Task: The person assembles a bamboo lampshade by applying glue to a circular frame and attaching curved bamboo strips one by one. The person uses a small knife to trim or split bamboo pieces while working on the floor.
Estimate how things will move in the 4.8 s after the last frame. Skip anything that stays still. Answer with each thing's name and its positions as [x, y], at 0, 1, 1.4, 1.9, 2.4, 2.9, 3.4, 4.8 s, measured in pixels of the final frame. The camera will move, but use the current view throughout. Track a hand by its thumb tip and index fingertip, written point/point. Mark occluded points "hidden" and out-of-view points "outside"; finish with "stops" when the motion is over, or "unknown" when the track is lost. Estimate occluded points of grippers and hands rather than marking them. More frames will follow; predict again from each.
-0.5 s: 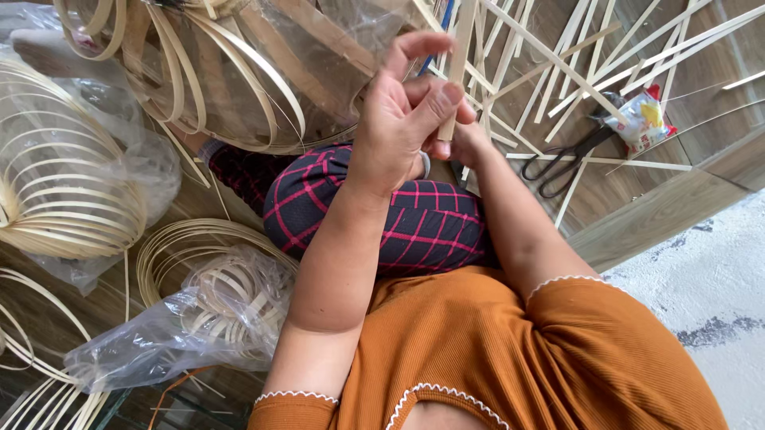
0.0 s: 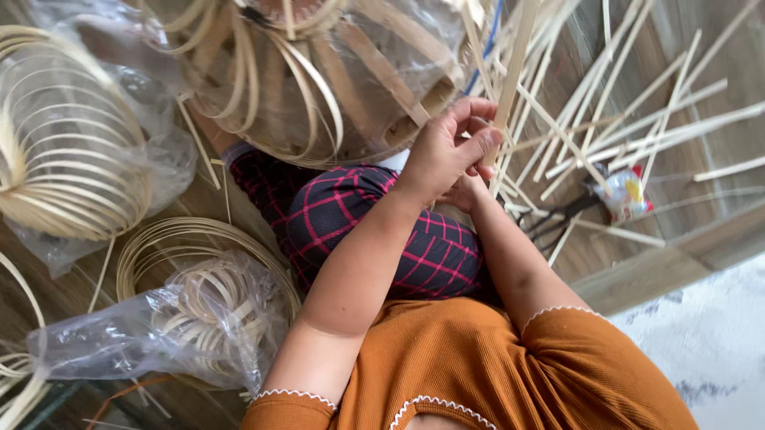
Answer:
long flat bamboo strip: [514, 69] [499, 14] [501, 7] [478, 54] [474, 68] [477, 68] [522, 62] [472, 114]
dark-bladed knife: hidden [552, 211] [488, 208] [463, 169] [463, 168] [461, 167] [487, 144] [496, 217]
left hand: [495, 137]/[493, 117] [511, 120]/[506, 108] [496, 111]/[499, 97] [469, 108]/[475, 93] [463, 113]/[470, 99] [464, 115]/[472, 101] [475, 124]/[490, 111] [467, 171]/[465, 150]
right hand: [454, 165]/[439, 173] [536, 196]/[532, 180] [497, 178]/[485, 149] [473, 180]/[485, 129] [462, 184]/[478, 139] [464, 181]/[475, 140] [483, 157]/[507, 120] [489, 226]/[506, 211]

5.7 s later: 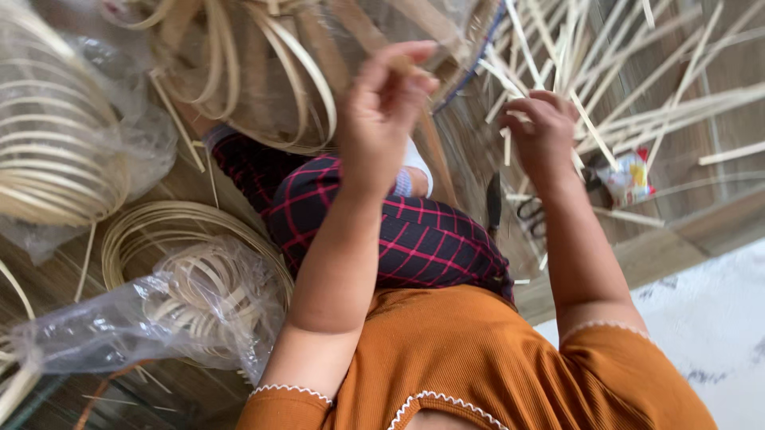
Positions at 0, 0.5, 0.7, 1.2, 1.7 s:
long flat bamboo strip: [433, 146] [467, 183] [450, 182] [517, 103] [484, 96]
left hand: [427, 77]/[427, 56] [474, 101]/[475, 74] [445, 91]/[451, 70] [368, 82]/[321, 45] [389, 73]/[358, 25]
right hand: [505, 122]/[509, 114] [456, 84]/[465, 82] [428, 118]/[434, 81] [431, 52]/[431, 38] [404, 46]/[395, 31]

